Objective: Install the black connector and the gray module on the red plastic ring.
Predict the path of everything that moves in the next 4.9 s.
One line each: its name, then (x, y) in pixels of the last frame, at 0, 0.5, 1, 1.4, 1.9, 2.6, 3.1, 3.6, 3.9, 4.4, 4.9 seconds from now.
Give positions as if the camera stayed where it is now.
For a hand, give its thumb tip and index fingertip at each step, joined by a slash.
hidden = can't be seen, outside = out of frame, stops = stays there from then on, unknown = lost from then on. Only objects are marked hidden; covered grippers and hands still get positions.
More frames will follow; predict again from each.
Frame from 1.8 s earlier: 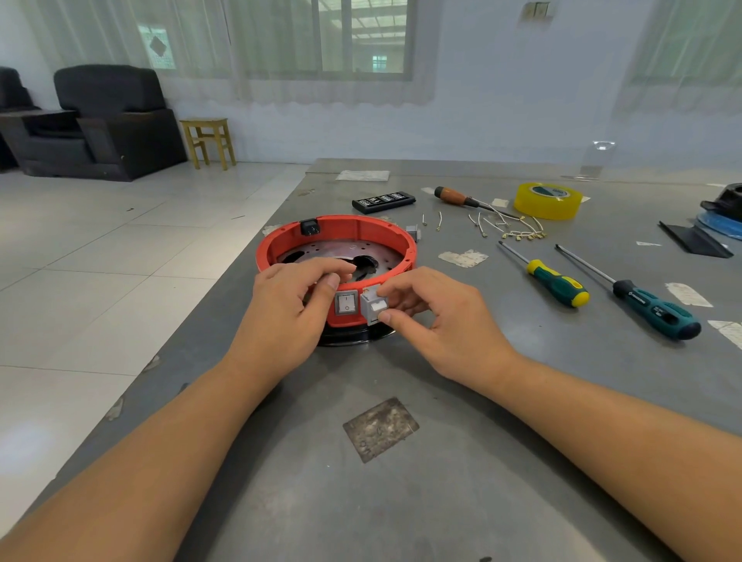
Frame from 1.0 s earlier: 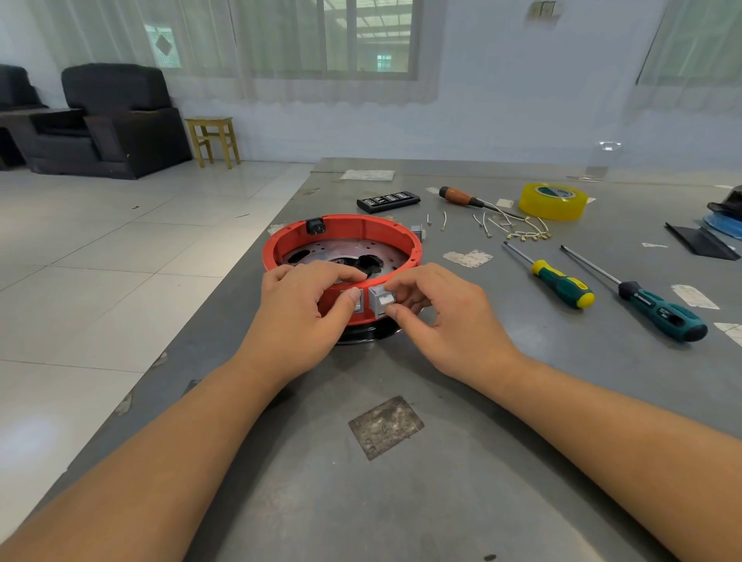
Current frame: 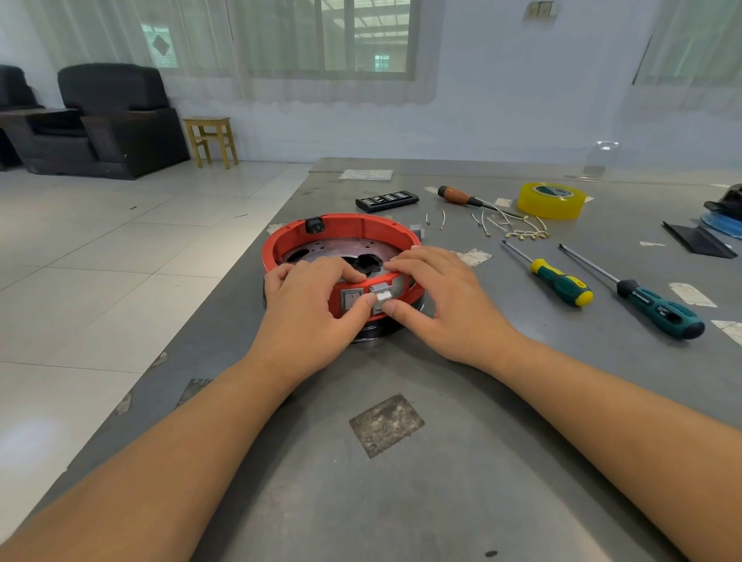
red plastic ring on black base: (342, 263) (354, 268) (363, 268) (363, 268) (363, 268) (363, 268) (348, 265) (327, 250) (326, 248) (326, 250) (335, 255)
gray switch module: (417, 231) (417, 231) (417, 231) (417, 231) (417, 231) (417, 231) (417, 231) (417, 231) (411, 230) (417, 247) (423, 274)
left hand: (371, 291)/(365, 276) (362, 307)/(361, 291) (359, 315)/(357, 289) (360, 312)/(355, 291) (358, 307)/(354, 289) (364, 300)/(353, 292) (364, 290)/(362, 292) (350, 275)/(357, 274) (352, 275)/(356, 275) (352, 274)/(357, 272) (357, 279)/(360, 275)
right hand: (385, 299)/(387, 264) (393, 305)/(385, 282) (388, 308)/(392, 287) (387, 306)/(393, 291) (387, 301)/(392, 291) (410, 292)/(401, 269) (417, 272)/(413, 243) (418, 255)/(427, 233) (407, 237)/(410, 222) (411, 253)/(410, 243) (419, 268)/(422, 272)

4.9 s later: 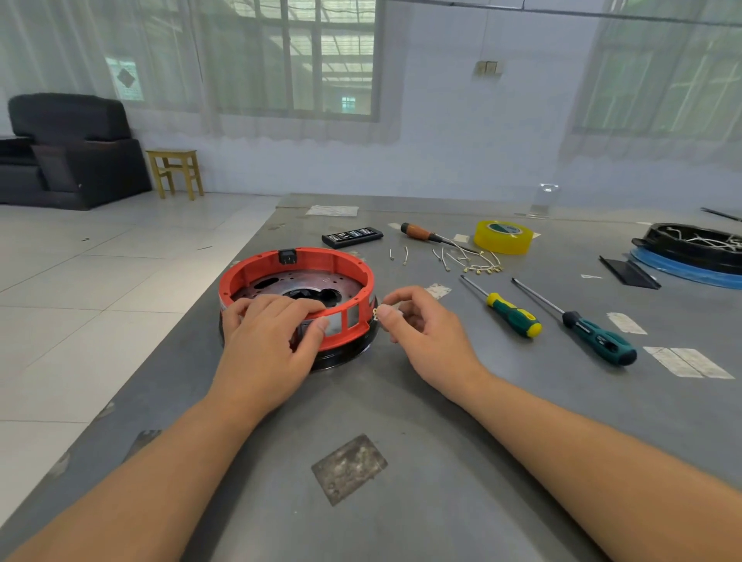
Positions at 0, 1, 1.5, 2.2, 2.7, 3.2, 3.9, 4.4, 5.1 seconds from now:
red plastic ring on black base: (298, 295) (310, 302) (310, 301) (311, 302) (311, 301) (310, 304) (324, 311) stops
gray switch module: hidden (320, 341) (321, 341) (321, 340) (321, 339) (320, 340) (309, 351) stops
gray switch module: (384, 313) (354, 328) (355, 330) (352, 337) (351, 334) (350, 335) (339, 352) stops
left hand: (320, 319)/(324, 314) (362, 345)/(349, 310) (356, 343)/(348, 301) (348, 347)/(333, 305) (347, 334)/(330, 316) (342, 340)/(327, 322) (314, 346)/(320, 327) (304, 334)/(311, 330) (327, 351)/(328, 329)
right hand: (381, 306)/(383, 310) (379, 311)/(366, 320) (359, 332)/(359, 316) (361, 343)/(353, 321) (359, 340)/(351, 319) (357, 337)/(358, 300) (356, 348)/(355, 326) stops

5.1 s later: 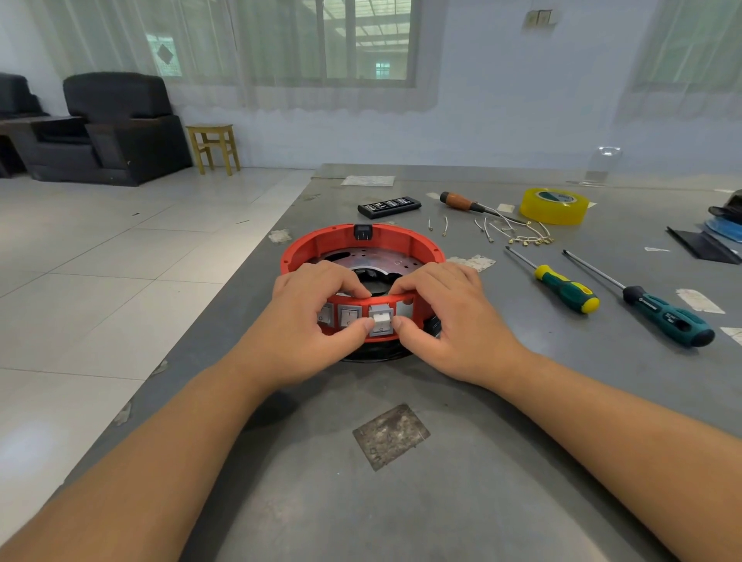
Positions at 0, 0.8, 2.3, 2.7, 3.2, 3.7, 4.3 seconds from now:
red plastic ring on black base: (363, 277) (364, 277) (345, 273) (312, 257) (312, 259) (315, 261) (351, 273)
gray switch module: hidden hidden hidden (394, 232) (396, 234) (426, 270) (414, 309)
left hand: (368, 318)/(368, 297) (363, 320)/(350, 296) (373, 302)/(369, 296) (349, 284)/(350, 282) (346, 282)/(346, 280) (346, 283)/(347, 279) (400, 324)/(391, 289)
right hand: (396, 317)/(394, 295) (394, 314)/(391, 290) (411, 288)/(411, 254) (414, 262)/(411, 247) (391, 246)/(385, 237) (414, 268)/(416, 266) (415, 289)/(409, 301)

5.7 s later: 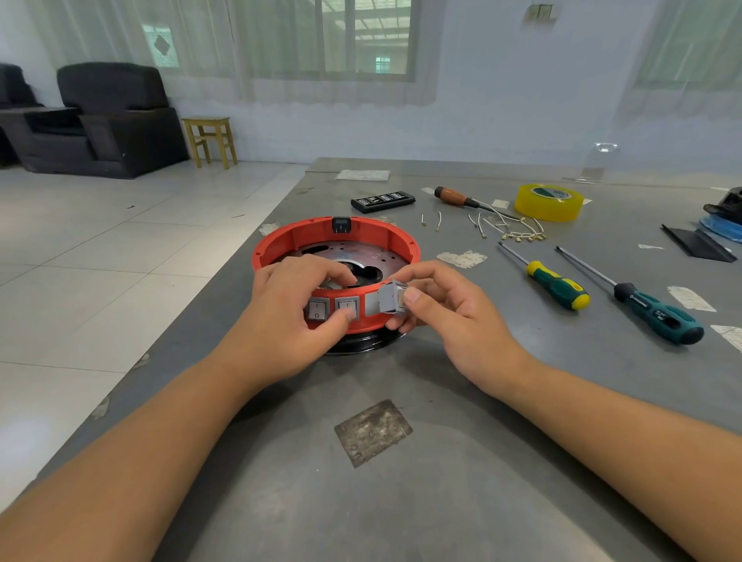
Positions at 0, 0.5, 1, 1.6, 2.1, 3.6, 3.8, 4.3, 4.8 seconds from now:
red plastic ring on black base: (336, 270) (337, 269) (337, 270) (337, 269) (337, 269) (351, 278) stops
gray switch module: (393, 298) (398, 297) (391, 304) (383, 311) (381, 307) (369, 322) stops
left hand: (347, 311)/(353, 280) (357, 307)/(360, 282) (378, 317)/(377, 288) (376, 333)/(366, 282) (377, 313)/(359, 286) (353, 327)/(355, 299) (354, 328)/(358, 298) (354, 327)/(358, 298) (354, 321)/(357, 299)
right hand: (407, 293)/(394, 284) (409, 287)/(399, 286) (395, 306)/(391, 289) (391, 313)/(383, 291) (391, 314)/(381, 292) (391, 315)/(388, 293) stops

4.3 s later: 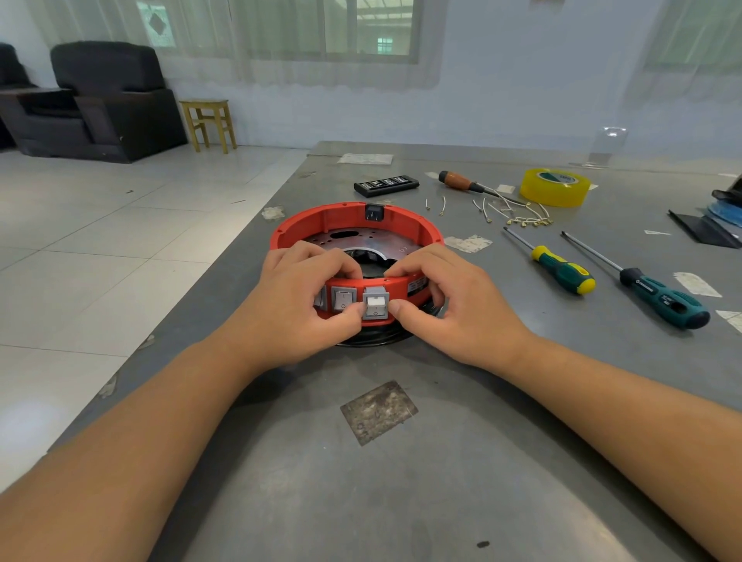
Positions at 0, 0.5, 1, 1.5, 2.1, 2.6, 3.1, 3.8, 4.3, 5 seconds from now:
gray switch module: (320, 298) (319, 297) (320, 297) (321, 298) (314, 292) (320, 298) (326, 304) (340, 301) (342, 299) (351, 299)
gray switch module: (344, 299) (344, 297) (344, 297) (345, 297) (345, 300) (346, 295) (350, 301) (370, 301) (372, 300) (382, 299)
gray switch module: (376, 304) (374, 303) (375, 301) (376, 301) (375, 299) (380, 298) (378, 301) (396, 304) (397, 302) (408, 296)
left hand: (360, 309)/(363, 280) (360, 302)/(363, 281) (361, 300)/(364, 277) (362, 300)/(362, 278) (346, 285)/(350, 272) (377, 294)/(366, 285) (343, 283)/(346, 275) (341, 288)/(349, 270) (329, 282)/(342, 253) (320, 283)/(331, 260)
right hand: (395, 302)/(394, 276) (391, 300)/(391, 277) (391, 297)/(394, 275) (391, 294)/(396, 275) (388, 294)/(397, 274) (387, 289)/(399, 277) (381, 288)/(405, 282) (380, 283)/(424, 279) (390, 283)/(422, 276) (416, 276)/(423, 275)

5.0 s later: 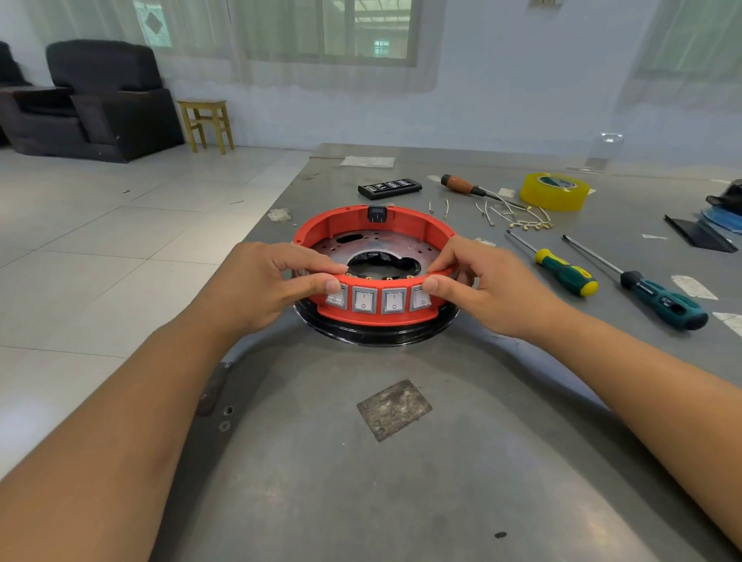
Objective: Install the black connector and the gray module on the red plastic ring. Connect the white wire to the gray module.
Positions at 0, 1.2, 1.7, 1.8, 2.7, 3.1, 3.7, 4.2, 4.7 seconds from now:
red plastic ring on black base: (374, 263) (378, 270) (391, 270) (393, 267) (411, 275) (423, 273) (423, 270) (410, 276) (409, 278)
gray switch module: (364, 300) (403, 309) hidden hidden hidden (494, 241) (489, 236) (476, 243) (474, 243)
gray switch module: (394, 300) (429, 301) (445, 278) (448, 274) (475, 236) (483, 231) (479, 226) (465, 233) (464, 233)
gray switch module: (420, 297) (449, 290) (453, 269) (454, 265) (462, 229) (469, 224) (465, 219) (452, 226) (450, 225)
left hand: (335, 284)/(345, 262) (339, 251)/(350, 248) (373, 292)/(370, 288) (381, 281)/(384, 276) (319, 270)/(354, 251) (323, 262)/(363, 256) (352, 248)/(379, 247) (346, 242)/(359, 229) (340, 242)/(354, 227)
right hand: (428, 278)/(433, 277) (417, 320)/(434, 275) (394, 320)/(393, 284) (412, 315)/(410, 299) (457, 289)/(470, 301) (425, 300)/(466, 311) (415, 297)/(463, 311) (461, 192)/(462, 200) (436, 206)/(440, 207)

